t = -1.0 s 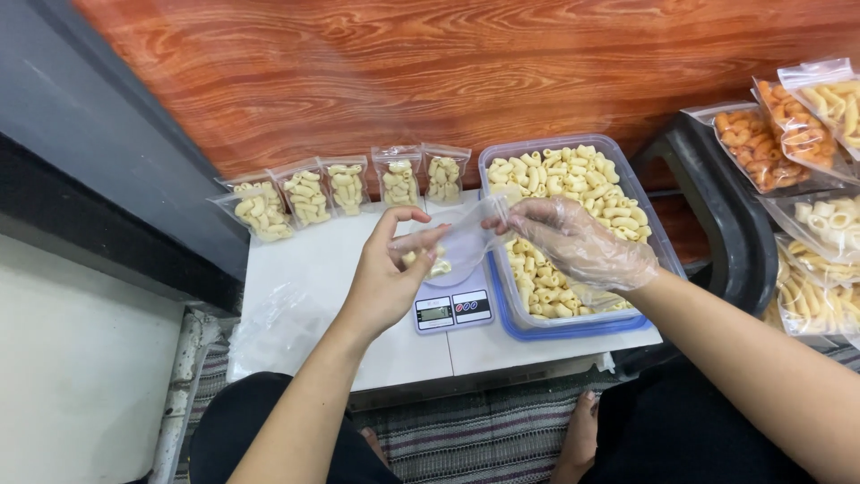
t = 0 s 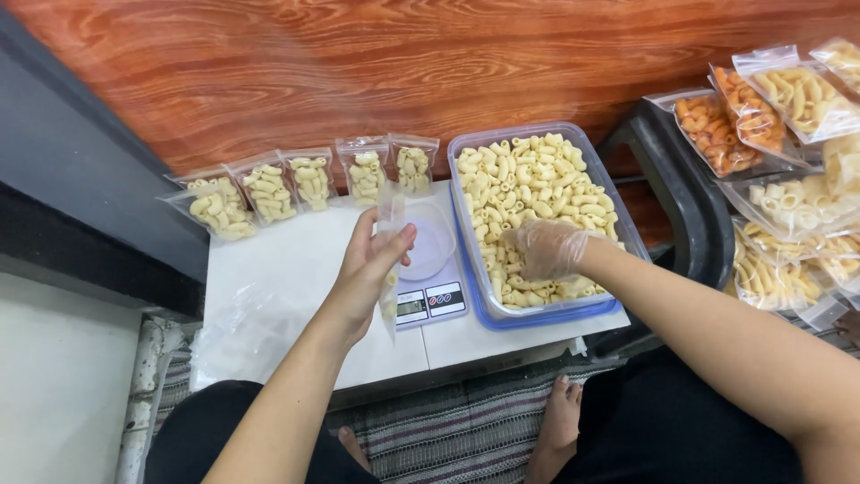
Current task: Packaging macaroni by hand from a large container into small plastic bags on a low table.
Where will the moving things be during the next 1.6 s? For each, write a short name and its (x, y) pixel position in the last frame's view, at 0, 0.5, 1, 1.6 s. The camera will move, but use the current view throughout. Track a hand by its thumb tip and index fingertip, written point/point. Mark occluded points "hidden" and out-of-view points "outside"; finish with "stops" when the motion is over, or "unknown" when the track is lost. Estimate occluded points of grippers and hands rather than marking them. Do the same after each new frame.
small clear plastic zip bag: (390, 261) (390, 275) (374, 242) (433, 258)
handful of pale macaroni: hidden hidden (516, 243) (476, 204)
left hand: (411, 228)/(400, 215) (396, 224)/(405, 200) (416, 228)/(382, 204) (473, 274)/(440, 225)
right hand: (522, 281)/(515, 252) (522, 269)/(502, 250) (521, 260)/(515, 253) (470, 208)/(462, 206)

